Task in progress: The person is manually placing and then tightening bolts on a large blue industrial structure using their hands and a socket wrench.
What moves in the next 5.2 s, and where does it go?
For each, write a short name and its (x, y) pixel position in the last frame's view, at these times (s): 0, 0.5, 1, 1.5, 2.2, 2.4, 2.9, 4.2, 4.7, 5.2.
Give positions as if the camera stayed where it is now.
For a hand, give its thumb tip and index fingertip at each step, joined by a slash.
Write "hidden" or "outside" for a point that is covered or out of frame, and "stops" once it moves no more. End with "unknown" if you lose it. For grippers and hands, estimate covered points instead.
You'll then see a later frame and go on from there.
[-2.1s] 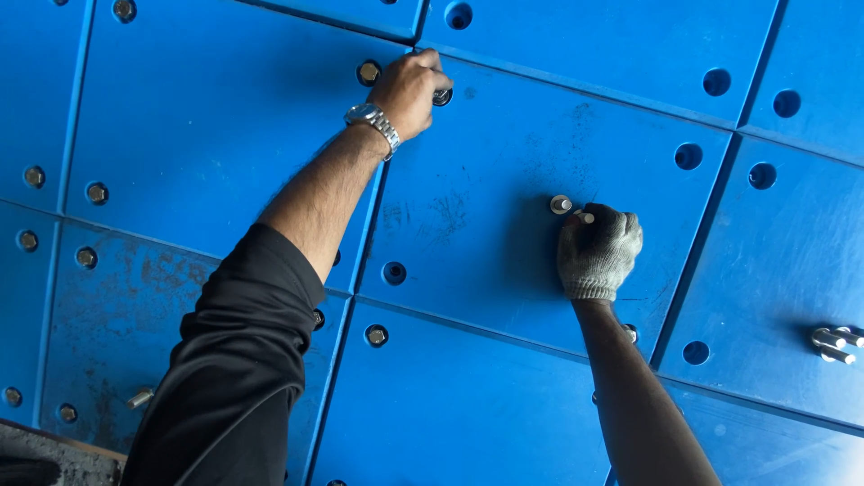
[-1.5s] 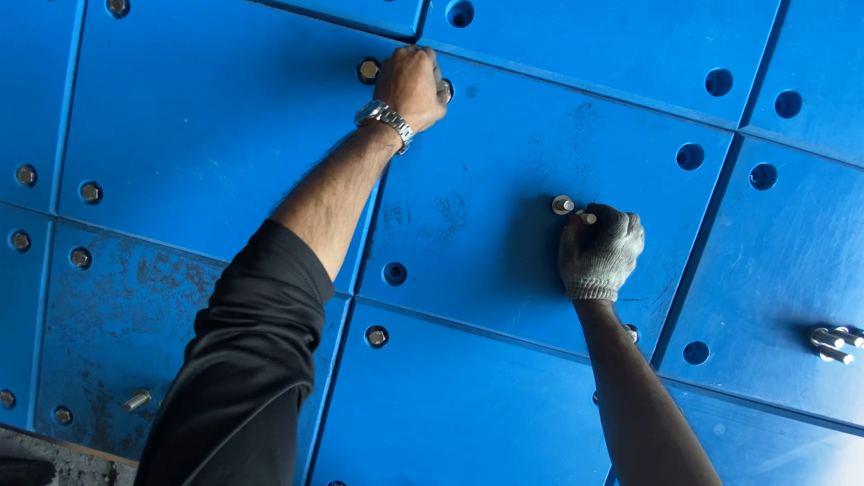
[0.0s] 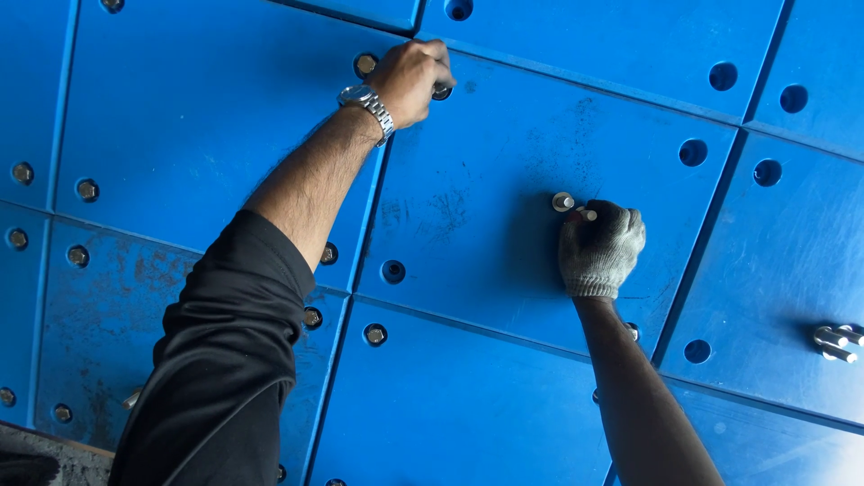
steel hex bolt: (441, 89) (447, 80) (451, 90) (445, 61) (454, 93) (457, 94) (435, 95) (454, 101) stops
steel hex bolt: (589, 215) (589, 213) (590, 218) (595, 225) (589, 225) (589, 225) (572, 228) (719, 273) (719, 256) (718, 261)
left hand: (430, 87)/(445, 81) (454, 85)/(449, 73) (450, 91)/(456, 84) (433, 49)/(435, 37) (446, 94)/(448, 90) (449, 103)/(451, 89) (441, 100)/(441, 87) (456, 107)/(447, 100) (447, 93)/(441, 90) (449, 106)/(447, 100)
right hand: (579, 213)/(596, 208) (579, 213)/(596, 207) (579, 217)/(597, 213) (586, 222)/(600, 219) (574, 225)/(594, 218) (576, 222)/(595, 218) (565, 228)/(578, 221) (714, 278)/(717, 287) (715, 274)/(724, 273) (718, 272)/(720, 280)

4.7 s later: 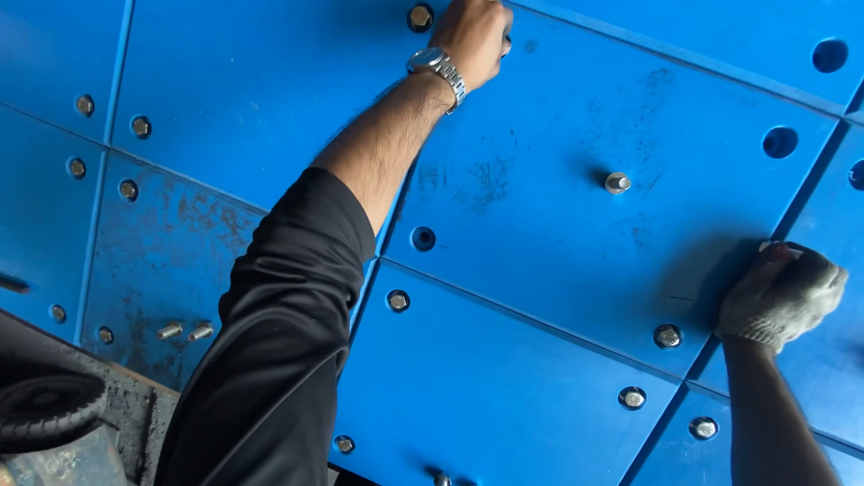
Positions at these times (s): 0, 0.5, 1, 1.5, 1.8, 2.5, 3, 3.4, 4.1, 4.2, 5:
steel hex bolt: (780, 248) (778, 252) (781, 252) (780, 250) (793, 241) (830, 239) (862, 238) (840, 150) (812, 141) (808, 140) (815, 122)
left hand: (499, 43)/(493, 40) (499, 58)/(498, 51) (493, 64)/(500, 50) (485, 68)/(501, 54) (489, 61)/(499, 46) (490, 94)/(496, 76) (436, 275)/(432, 258) (437, 270)/(431, 256) (440, 267)/(436, 254) stops
right hand: (773, 267)/(784, 268) (775, 263)/(777, 273) (780, 256)/(778, 271) (775, 256)/(782, 267) (790, 258)/(796, 263) (795, 258)/(808, 255) (854, 228)/outside outside/(856, 131) (819, 148)/(844, 134) (824, 152)/(831, 133) (819, 143)/(828, 125)

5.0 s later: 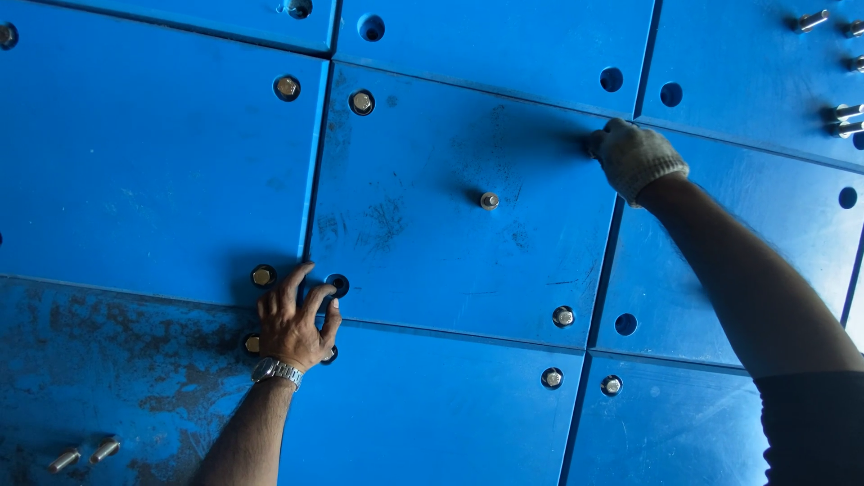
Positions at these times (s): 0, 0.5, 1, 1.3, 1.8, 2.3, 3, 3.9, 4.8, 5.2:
right hand: (599, 158)/(602, 145) (588, 155)/(612, 149) (594, 149)/(621, 147) (593, 143)/(624, 160) (600, 151)/(631, 156) (597, 138)/(625, 172) (605, 147)/(632, 156) (617, 153)/(636, 157) (655, 113)/(650, 146) (485, 219)/(497, 186)

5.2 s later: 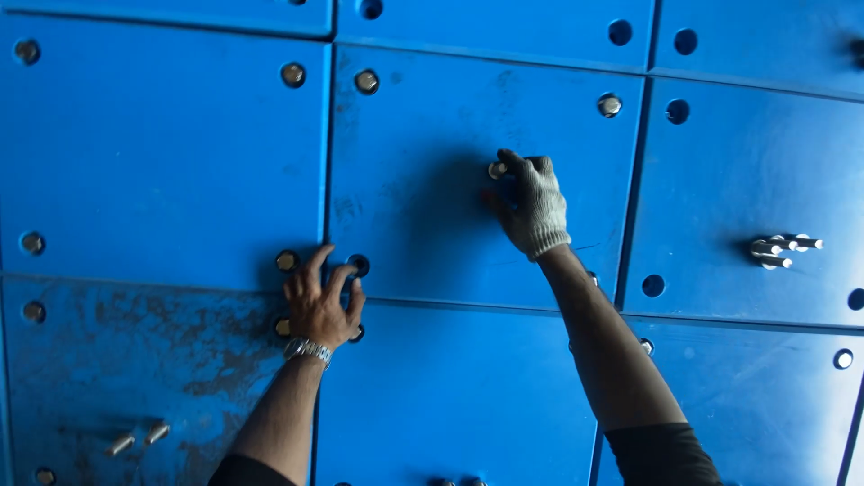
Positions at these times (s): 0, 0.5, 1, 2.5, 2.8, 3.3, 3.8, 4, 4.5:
steel hex bolt: (498, 169) (389, 258) hidden (348, 262) (354, 262) (364, 262) (364, 262) (380, 269) (384, 263)
L-shaped socket wrench: hidden hidden outside outside (146, 469) (253, 422) (427, 367) (566, 236) (705, 109)
left hand: (355, 283)/(349, 272) (345, 284)/(336, 265) (291, 350)/(281, 342) outside outside (328, 450)/(330, 453) (430, 386)/(426, 373) (390, 270)/(378, 254) (388, 267)/(375, 259)
right hand: (491, 193)/(503, 158) (376, 270)/(380, 249) (353, 275)/(338, 258) (351, 267)/(360, 250) (348, 268)/(372, 260) (368, 240)/(408, 237) (450, 305)/(447, 308) (570, 228)/(590, 234) (655, 123)/(670, 115)

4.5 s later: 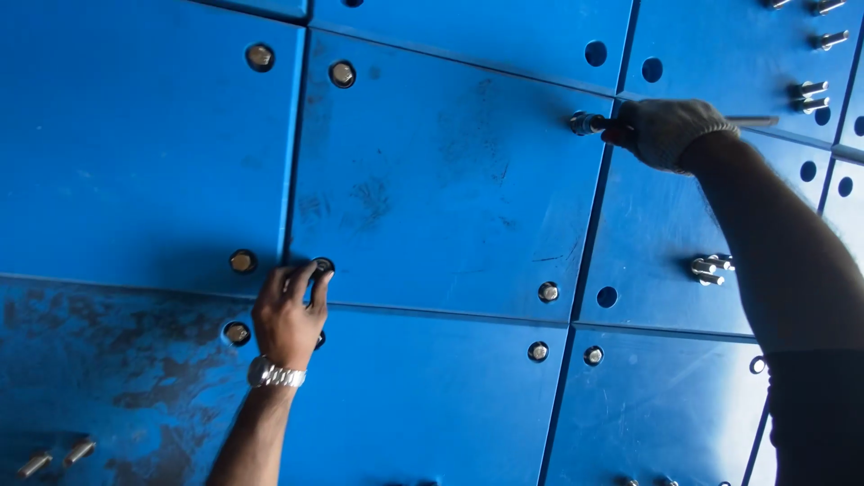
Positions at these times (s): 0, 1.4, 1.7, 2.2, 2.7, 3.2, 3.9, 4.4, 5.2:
steel hex bolt: (323, 267) (330, 277) (328, 276) (324, 290) (322, 276) (320, 263) (329, 257) stops
L-shaped socket wrench: (661, 124) hidden (600, 178) (621, 186) (499, 292) (455, 319) (432, 312) (364, 236) (348, 220)
left hand: (327, 272)/(312, 262) (325, 292)/(331, 270) (328, 287)/(323, 271) (332, 290)/(327, 277) (323, 287)/(322, 268) (320, 279)/(320, 267) (300, 298)/(294, 283) (319, 385)/(309, 373) (328, 381)/(316, 364)

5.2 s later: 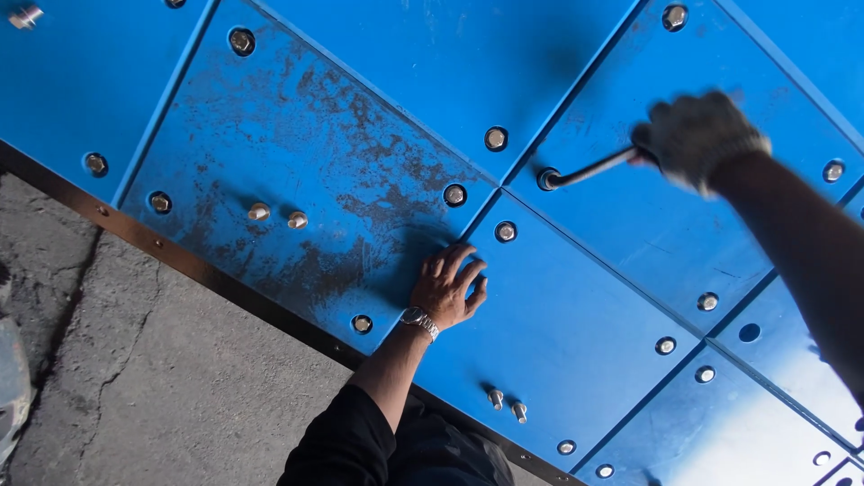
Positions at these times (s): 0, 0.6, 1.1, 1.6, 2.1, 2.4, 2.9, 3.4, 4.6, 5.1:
L-shaped socket wrench: (624, 157) (478, 148) (590, 217) (588, 126) (551, 248) (606, 307) (605, 318) (616, 317) (618, 317) (604, 319)
left hand: (481, 284)/(479, 265) (476, 284)/(470, 265) (473, 275)/(469, 262) (471, 284)/(469, 272) (474, 271)/(469, 259) (501, 163)/(495, 146) (489, 156)/(480, 147) (478, 152)/(486, 145) (489, 152)/(495, 135) (482, 147)/(480, 145)
right hand: (644, 162)/(649, 148) (414, 156)/(410, 129) (606, 243)/(593, 239) (549, 76)/(589, 105) (538, 269)/(522, 294) (591, 315)/(583, 338) (593, 317)/(585, 340) (600, 318)/(592, 339) (601, 317)/(592, 340) (592, 316)/(582, 337)

